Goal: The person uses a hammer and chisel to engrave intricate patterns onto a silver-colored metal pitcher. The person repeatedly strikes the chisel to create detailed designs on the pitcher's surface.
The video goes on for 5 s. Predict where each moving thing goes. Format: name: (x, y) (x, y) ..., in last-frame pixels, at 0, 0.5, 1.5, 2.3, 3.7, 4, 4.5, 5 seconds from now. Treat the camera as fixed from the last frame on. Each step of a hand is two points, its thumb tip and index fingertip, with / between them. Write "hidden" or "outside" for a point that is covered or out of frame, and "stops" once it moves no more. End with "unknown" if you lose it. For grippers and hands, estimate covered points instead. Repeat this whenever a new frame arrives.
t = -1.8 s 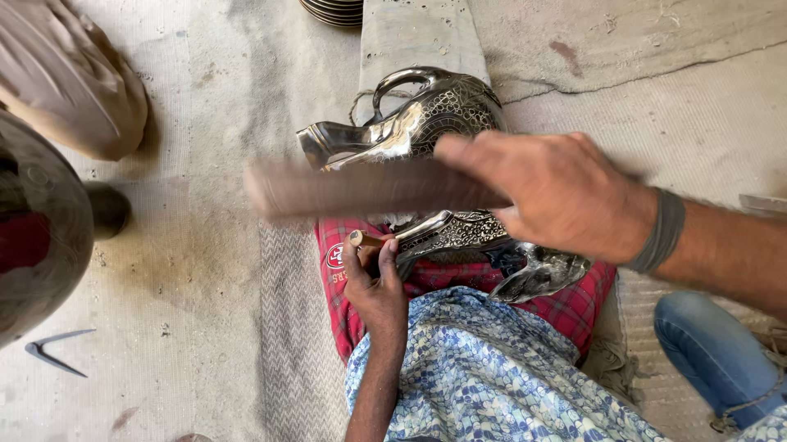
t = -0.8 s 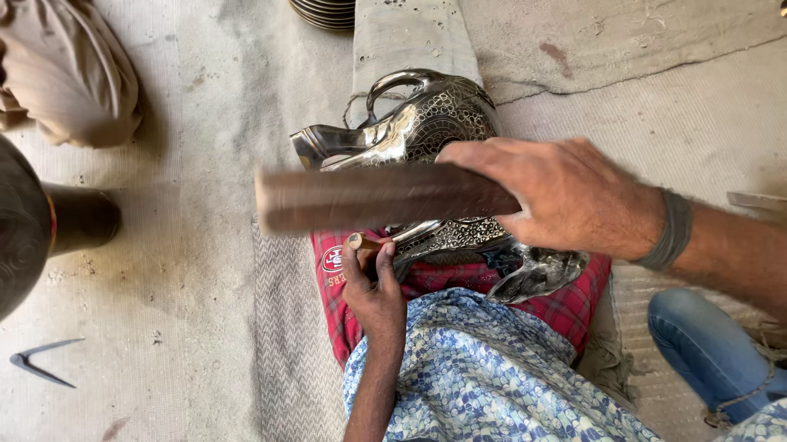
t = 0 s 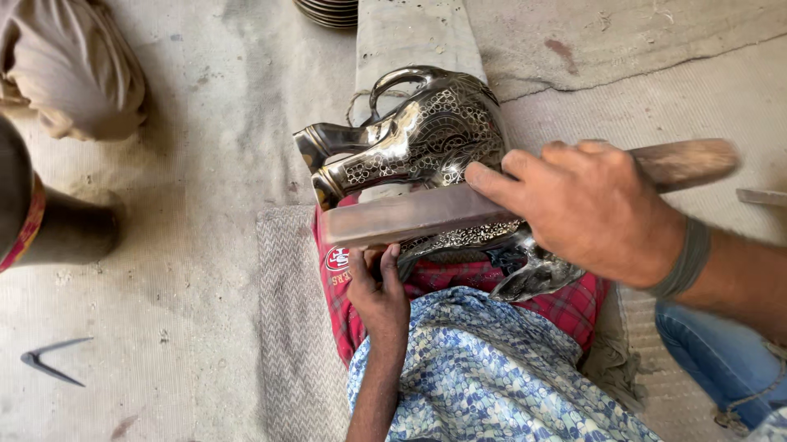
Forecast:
wooden mallet bar: (529, 194) (525, 181) (537, 191) (541, 208) (636, 286) (611, 293) stops
small chisel with orange handle: hidden hidden hidden hidden (283, 322) (285, 320) (295, 318) (295, 306)
left hand: (388, 250)/(369, 238) (388, 251)/(366, 235) (384, 255)/(366, 246) (384, 261)/(364, 249) (302, 325)/(278, 315) (300, 323)/(281, 316) (311, 322)/(290, 312) (320, 310)/(298, 300)
right hand: (526, 190)/(484, 166) (514, 177)/(468, 157) (509, 189)/(473, 167) (517, 193)/(478, 168) (585, 305)/(609, 295) (577, 296)/(589, 283) (583, 294)/(592, 281) (578, 299)/(591, 287)

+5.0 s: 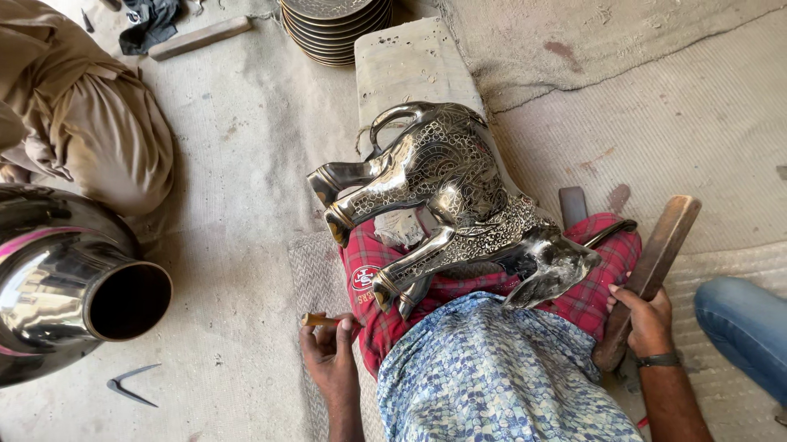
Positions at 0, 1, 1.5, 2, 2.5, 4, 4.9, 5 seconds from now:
wooden mallet bar: (648, 280) (551, 294) (525, 295) (561, 301) (549, 294) (530, 289) (537, 290) (538, 290)
small chisel with orange handle: (322, 320) (419, 254) hidden hidden hidden (423, 258) stops
left hand: (344, 323)/(325, 315) (424, 271)/(421, 241) (420, 270)/(420, 245) (422, 272)/(421, 250) (419, 271)/(417, 236) (425, 272)/(426, 242) stops
right hand: (614, 287)/(628, 273) (554, 321)/(580, 276) (542, 320)/(544, 265) (569, 306)/(554, 257) (555, 310)/(548, 255) (548, 330)/(554, 265) (555, 326)/(570, 270) (553, 334)/(565, 269)

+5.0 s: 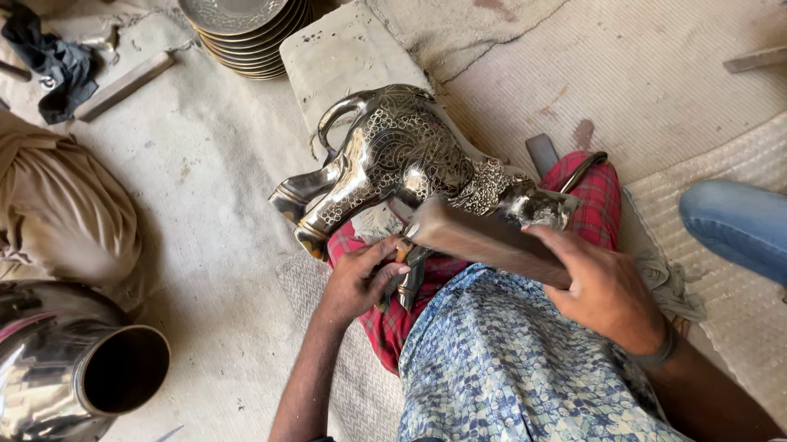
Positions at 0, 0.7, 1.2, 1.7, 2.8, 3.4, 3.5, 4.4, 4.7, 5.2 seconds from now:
wooden mallet bar: (516, 252) (528, 259) (525, 245) (551, 255) (551, 246) (521, 240) (537, 239) (523, 228) (525, 212) (520, 202)
right hand: (542, 290)/(536, 224) (551, 286)/(535, 221) (546, 286)/(539, 217) (559, 282)/(541, 213) (559, 264)/(522, 202) (549, 269)/(519, 205) (559, 254)/(530, 200) (555, 266)/(535, 199) (546, 258)/(541, 184) (553, 252)/(541, 185)

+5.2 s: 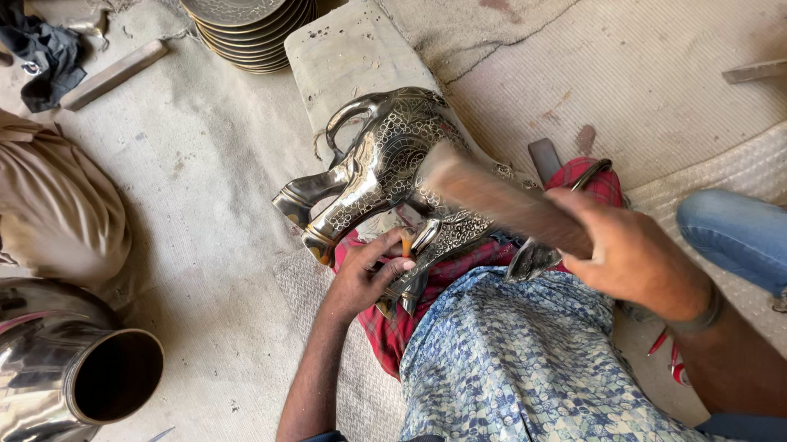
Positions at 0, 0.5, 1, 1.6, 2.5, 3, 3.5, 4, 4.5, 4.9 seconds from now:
wooden mallet bar: (529, 209) (563, 234) (532, 180) (556, 222) (537, 217) (506, 170) (544, 210) (509, 202) (516, 202) (502, 198)
left hand: (411, 269)/(408, 232) (410, 269)/(408, 232) (411, 265)/(401, 227) (408, 262)/(402, 222) (402, 261)/(392, 226) stops
right hand: (560, 260)/(551, 193) (565, 250)/(538, 187) (567, 238)/(562, 172) (574, 244)/(534, 181) (558, 225)/(525, 176) (538, 216)/(524, 144) (560, 223)/(513, 171) (543, 240)/(509, 180) (548, 227)/(523, 180) (545, 243)/(520, 180)

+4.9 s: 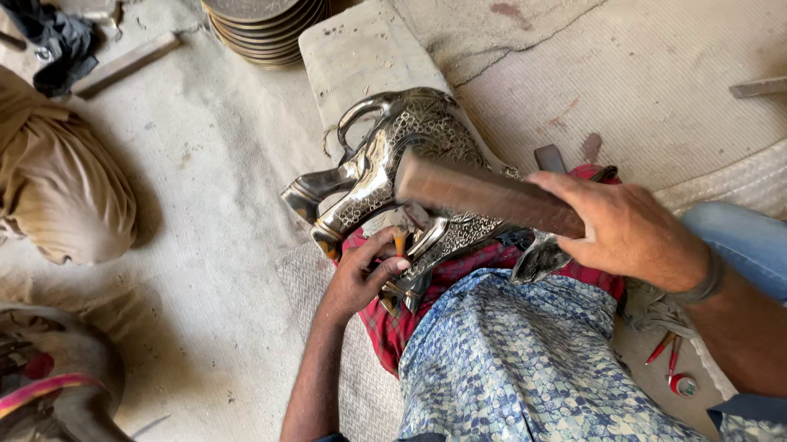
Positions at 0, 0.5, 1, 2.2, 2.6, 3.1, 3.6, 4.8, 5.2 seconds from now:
wooden mallet bar: (510, 200) (514, 212) (511, 243) (548, 235) (557, 216) (582, 223) (540, 207) (519, 190) (517, 180)
small chisel with orange handle: (400, 243) (404, 254) (403, 256) (410, 242) (423, 244) (421, 247) (421, 241) (414, 238) (413, 240)
left hand: (405, 266)/(398, 228) (414, 272)/(407, 240) (410, 270)/(406, 235) (423, 258)/(410, 228) (431, 265)/(423, 229) (427, 263)/(423, 228) (427, 262)/(422, 226) (423, 255)/(411, 220) (422, 257)/(411, 220)
right hand: (552, 246)/(529, 183) (548, 250)/(544, 179) (546, 282)/(524, 212) (566, 269)/(574, 208) (574, 256)/(577, 189) (592, 227)/(550, 184) (572, 248)/(558, 181) (563, 221)/(542, 168) (565, 226)/(551, 165)

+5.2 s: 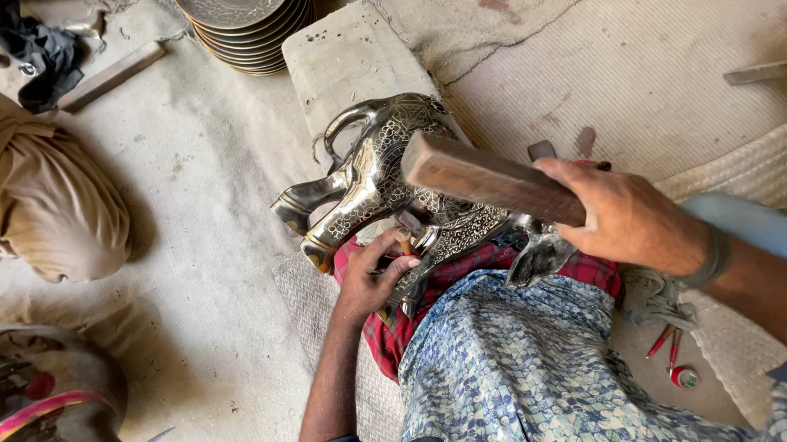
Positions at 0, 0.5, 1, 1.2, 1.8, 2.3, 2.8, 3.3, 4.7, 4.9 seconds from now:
wooden mallet bar: (510, 184) (538, 213) (526, 147) (513, 180) (520, 167) (502, 202) (525, 230) (552, 272) (540, 273) (541, 262)
small chisel with orange handle: (407, 247) (409, 247) (407, 244) (406, 245) (400, 249) (396, 250) (393, 258) (415, 252) (421, 249) (416, 245)
left hand: (417, 264)/(405, 227) (417, 267)/(409, 233) (415, 266)/(406, 228) (415, 267)/(408, 231) (411, 269)/(395, 233) (408, 267)/(396, 238) (398, 267)/(393, 254) (424, 269)/(414, 243) (425, 267)/(422, 232) (426, 262)/(421, 238)
right hand: (560, 229)/(544, 168) (561, 222)/(526, 174) (545, 215)/(537, 177) (552, 222)/(538, 165) (546, 224)/(536, 154) (544, 223)/(515, 170) (561, 262)/(530, 194) (576, 341)/(576, 279) (573, 327)/(583, 262) (576, 318)/(590, 259)

